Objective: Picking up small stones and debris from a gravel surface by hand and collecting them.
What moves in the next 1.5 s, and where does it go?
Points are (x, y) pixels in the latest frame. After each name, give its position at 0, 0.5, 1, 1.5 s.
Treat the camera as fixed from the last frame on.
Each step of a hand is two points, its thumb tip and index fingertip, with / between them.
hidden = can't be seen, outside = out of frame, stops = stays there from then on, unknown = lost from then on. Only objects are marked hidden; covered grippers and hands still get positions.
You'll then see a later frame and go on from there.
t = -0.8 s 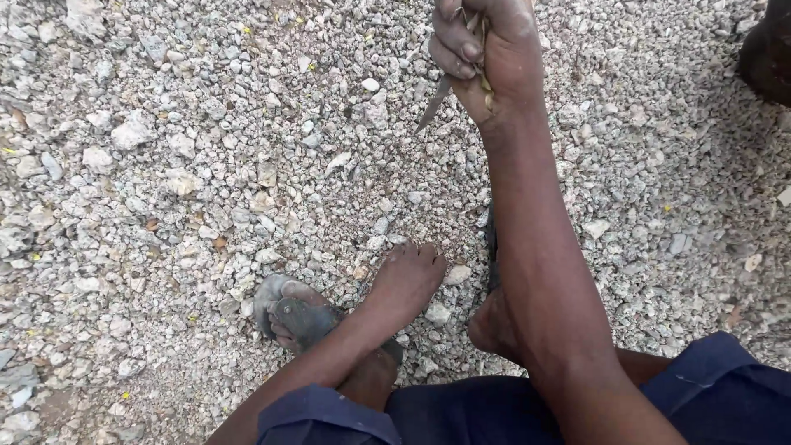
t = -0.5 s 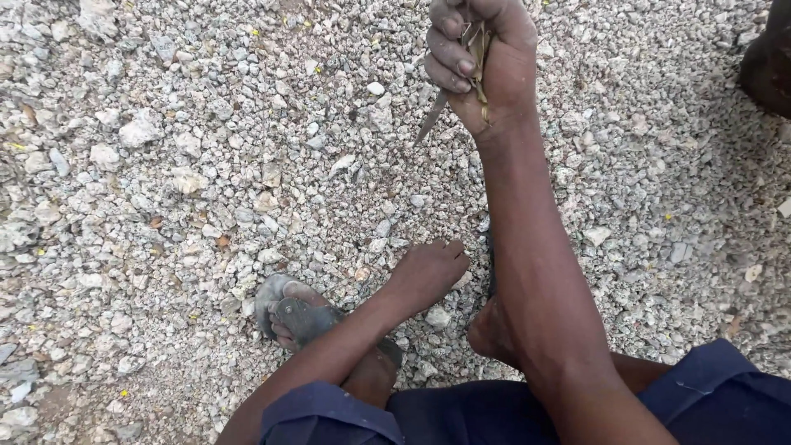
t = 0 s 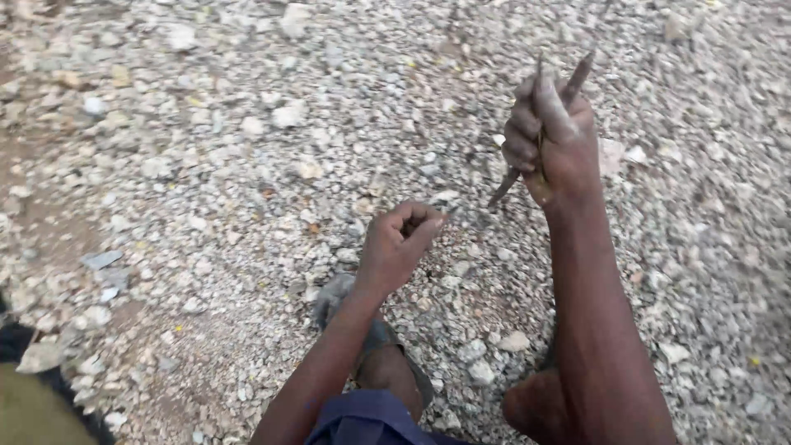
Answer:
bunch of brown stick and dry plant debris: (541, 133) (339, 161) (363, 136) (367, 140)
small dark twig: (449, 214) (304, 122) hidden hidden
left hand: (436, 226)/(440, 222) (286, 174)/(295, 160) (312, 228)/(307, 222) (309, 232)/(301, 230)
right hand: (546, 74)/(522, 96) (314, 123)/(313, 145) (350, 98)/(345, 105) (360, 91)/(367, 119)

